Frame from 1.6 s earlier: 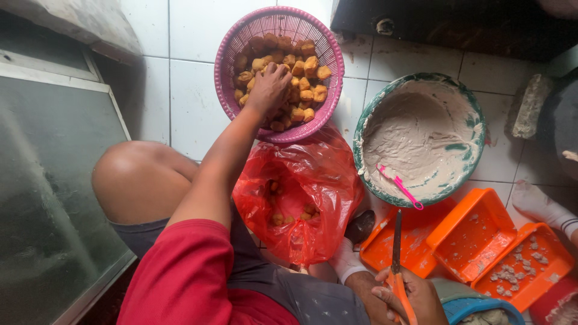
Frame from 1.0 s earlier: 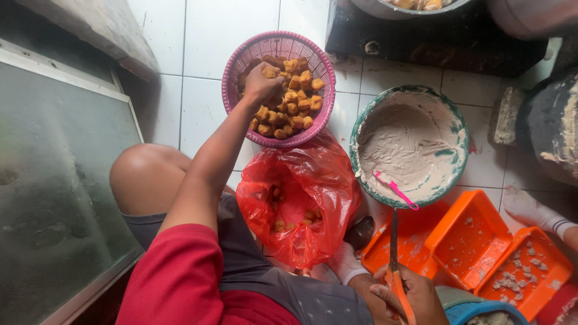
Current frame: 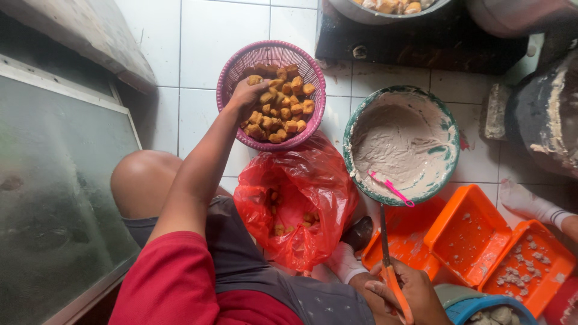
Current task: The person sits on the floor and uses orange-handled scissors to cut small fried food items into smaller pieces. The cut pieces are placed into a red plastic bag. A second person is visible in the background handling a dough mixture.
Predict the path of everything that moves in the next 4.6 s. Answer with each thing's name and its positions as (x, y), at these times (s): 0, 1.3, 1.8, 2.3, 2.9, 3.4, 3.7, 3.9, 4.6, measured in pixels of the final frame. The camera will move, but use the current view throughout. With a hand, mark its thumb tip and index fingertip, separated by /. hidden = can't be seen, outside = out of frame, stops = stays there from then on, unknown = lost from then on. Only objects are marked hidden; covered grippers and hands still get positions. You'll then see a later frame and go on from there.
orange-handled scissors: (387, 265) (424, 299) (410, 276) (405, 270) (441, 319) hidden hidden hidden (483, 308)
handful of fried tofu cubes: (256, 82) (256, 77) (243, 97) (266, 120) (294, 102) (482, 136) outside outside outside
left hand: (268, 82)/(268, 82) (278, 81)/(280, 79) (267, 116)/(258, 102) (271, 127)/(270, 112) (332, 116)/(332, 111) (549, 141)/(540, 133) outside (479, 100)/(490, 71) (266, 123)/(266, 106)
right hand: (368, 284)/(374, 276) (398, 315)/(407, 300) (385, 295)/(393, 280) (380, 287)/(386, 274) (411, 321)/(418, 304) unknown

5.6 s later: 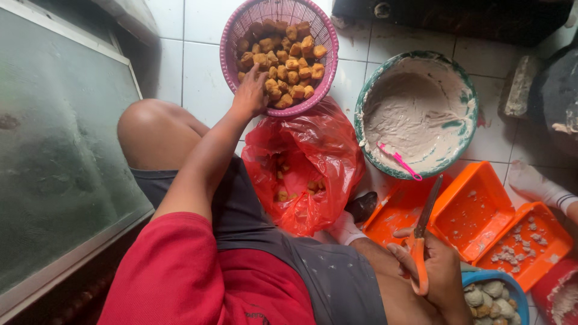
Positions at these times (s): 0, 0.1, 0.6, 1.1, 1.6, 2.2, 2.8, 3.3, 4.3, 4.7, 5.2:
orange-handled scissors: (418, 237) (419, 240) (415, 244) (412, 243) (401, 237) (395, 241) (406, 250) (389, 238) (401, 234) (401, 243) (400, 257)
single fried tofu cube: hidden hidden hidden hidden hidden (361, 159) (416, 169) (411, 202) hidden hidden hidden
small handful of fried tofu cubes: hidden hidden hidden hidden hidden hidden hidden hidden hidden (260, 66) (282, 80)
left hand: (265, 99)/(267, 76) (267, 99)/(269, 78) (294, 173)/(298, 163) (286, 161)/(287, 155) (319, 172)/(315, 170) (361, 158)/(370, 153) (402, 177)/(420, 154) (402, 213)/(412, 188) (278, 101)/(271, 85) (275, 80)/(274, 73) (306, 81)/(298, 91)
right hand: (393, 248)/(397, 237) (392, 249)/(397, 238) (388, 254)/(396, 240) (386, 254)/(394, 239) (378, 249)/(389, 235) (375, 258)/(383, 242) (425, 291)/(371, 255) (373, 260)/(371, 243) (385, 253)/(379, 239) (381, 261)/(377, 247) (379, 278)/(377, 259)

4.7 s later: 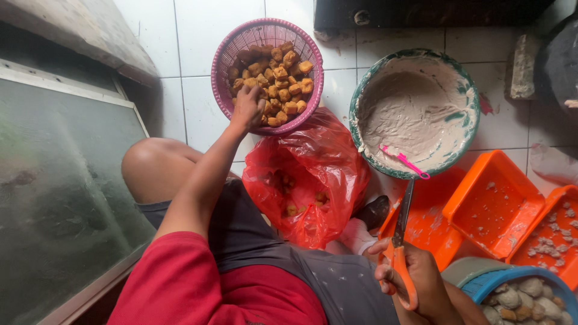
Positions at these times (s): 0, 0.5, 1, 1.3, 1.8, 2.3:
orange-handled scissors: (396, 246) (396, 261) (398, 280) (394, 293) (393, 265) (392, 239)
small handful of fried tofu cubes: (251, 88) (273, 98) outside outside stops
left hand: (261, 101)/(259, 95) (290, 98)/(285, 108) outside/(557, 78) (402, 114)/(405, 106) (303, 198)/(306, 180) (286, 186)/(295, 176)
right hand: (377, 268)/(374, 253) (377, 286)/(373, 265) (376, 302)/(373, 289) (382, 297)/(374, 291) (371, 287)/(371, 264) (373, 259)/(371, 244)

